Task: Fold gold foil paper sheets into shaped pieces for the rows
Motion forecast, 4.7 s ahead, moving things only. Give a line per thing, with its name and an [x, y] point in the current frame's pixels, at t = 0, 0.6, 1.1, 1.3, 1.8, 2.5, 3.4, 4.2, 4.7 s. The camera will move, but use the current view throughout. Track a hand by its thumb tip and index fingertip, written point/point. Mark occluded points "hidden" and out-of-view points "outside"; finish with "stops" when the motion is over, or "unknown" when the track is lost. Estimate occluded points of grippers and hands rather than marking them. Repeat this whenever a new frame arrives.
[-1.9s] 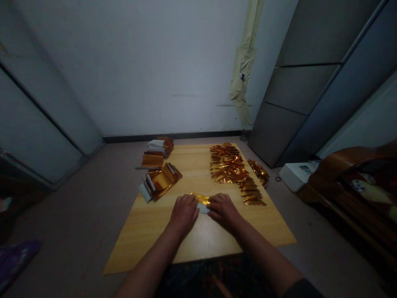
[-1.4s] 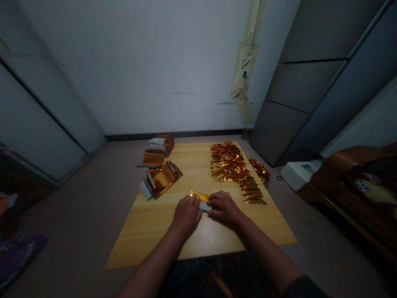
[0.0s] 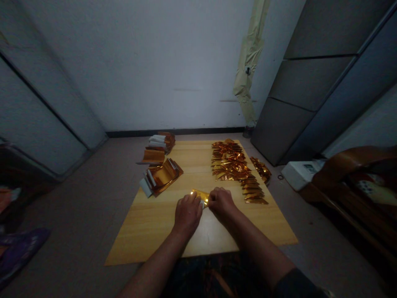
left hand: [200, 204]/[201, 200] [203, 206]/[202, 200] [197, 204]/[202, 195] [194, 199]/[199, 196] [196, 210]/[202, 205] [200, 207]/[200, 207] [199, 207]/[201, 206] [199, 206]/[200, 204] [196, 209]/[201, 209]
right hand: [209, 201]/[210, 203] [214, 201]/[209, 202] [210, 202]/[206, 205] [209, 209]/[204, 209] [208, 208]/[203, 208] [206, 209]/[204, 209] [205, 208]/[203, 206] [203, 204]/[202, 204] [202, 205]/[202, 207]

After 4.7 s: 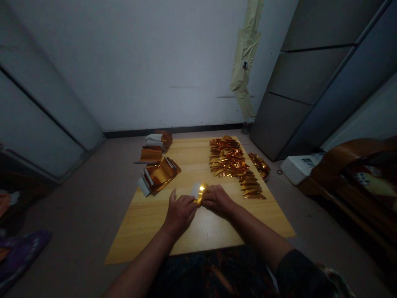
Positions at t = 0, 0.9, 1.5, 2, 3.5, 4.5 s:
left hand: [195, 207]/[200, 206] [193, 213]/[200, 205] [195, 214]/[200, 209] [196, 212]/[200, 209] [191, 204]/[193, 204] [190, 202]/[192, 203]
right hand: [201, 203]/[201, 205] [202, 199]/[204, 201] [208, 200]/[202, 199] [205, 196]/[201, 196] [204, 202]/[204, 206] [201, 200]/[202, 202]

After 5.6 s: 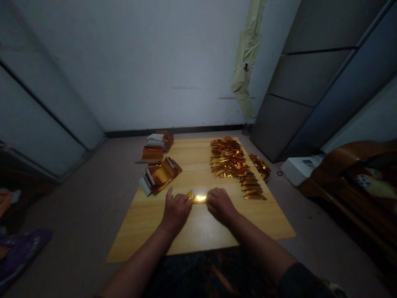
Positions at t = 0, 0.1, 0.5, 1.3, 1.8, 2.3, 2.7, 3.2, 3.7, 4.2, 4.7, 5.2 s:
left hand: [191, 201]/[192, 203] [191, 202]/[192, 203] [194, 201]/[193, 203] [194, 203]/[194, 202] [192, 211]/[201, 203] [194, 211]/[200, 205] [195, 202]/[197, 200] [190, 203]/[192, 204] [190, 204]/[193, 205] [191, 207]/[192, 205] stops
right hand: [208, 202]/[207, 204] [208, 201]/[207, 204] [206, 200]/[206, 203] [204, 198]/[206, 200] [205, 197]/[206, 199] [206, 197]/[205, 198] [205, 202]/[202, 202] [202, 210]/[199, 211] [200, 206]/[199, 207] [201, 204]/[198, 207] [196, 201]/[194, 203] [195, 202]/[193, 201]

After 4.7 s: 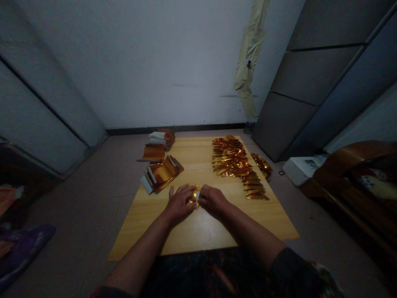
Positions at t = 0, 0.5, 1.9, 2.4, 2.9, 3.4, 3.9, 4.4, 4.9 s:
gold foil paper sheet: [195, 197] [196, 196] [198, 194] [204, 194] [202, 193] [202, 193] [203, 189] stops
left hand: [195, 205]/[195, 203] [196, 205]/[195, 203] [197, 202]/[198, 198] [199, 199]/[201, 193] [199, 196]/[200, 194] [198, 197]/[197, 196] [196, 189]/[200, 186] stops
right hand: [198, 199]/[196, 202] [196, 201]/[195, 200] [202, 207]/[198, 206] [210, 202]/[208, 202] [207, 200]/[207, 199] [206, 197]/[206, 199] [210, 191]/[207, 191] [211, 188]/[210, 190] [211, 188]/[210, 188]

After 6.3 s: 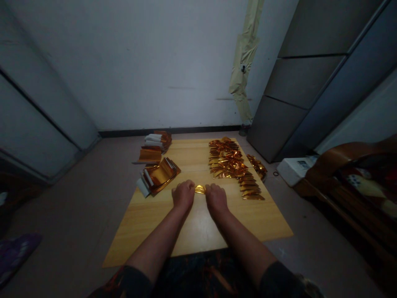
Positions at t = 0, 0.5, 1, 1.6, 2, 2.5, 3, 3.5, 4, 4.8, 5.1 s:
left hand: [193, 187]/[194, 187] [193, 188]/[195, 190] [194, 194]/[198, 191] [196, 193]/[196, 194] [194, 188]/[194, 192] [194, 190]/[195, 193] [197, 196]/[197, 198] [194, 205]/[200, 197] stops
right hand: [208, 191]/[207, 190] [207, 191]/[208, 191] [209, 190]/[209, 194] [206, 194]/[209, 194] [207, 190]/[207, 196] [209, 189]/[208, 192] [207, 190]/[205, 190] [198, 190]/[204, 186] [203, 193]/[205, 186] [215, 188]/[213, 185] [209, 193]/[205, 193]

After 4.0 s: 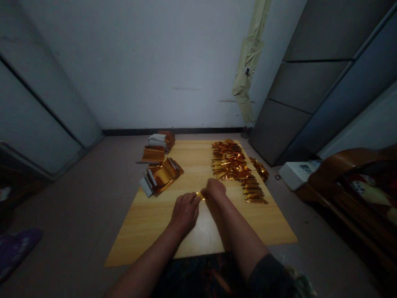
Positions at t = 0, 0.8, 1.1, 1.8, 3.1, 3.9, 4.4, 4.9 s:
left hand: [196, 206]/[202, 198] [196, 206]/[201, 198] [196, 206]/[201, 198] [196, 207]/[202, 199] [188, 200]/[195, 195] [188, 201]/[193, 196] [193, 196]/[194, 192] [194, 195]/[196, 194]
right hand: [205, 194]/[207, 188] [217, 190]/[216, 187] [211, 195]/[208, 194] [212, 197]/[209, 195] [196, 194]/[199, 192] [201, 191]/[199, 194] [203, 199]/[199, 194] [202, 195]/[201, 195]

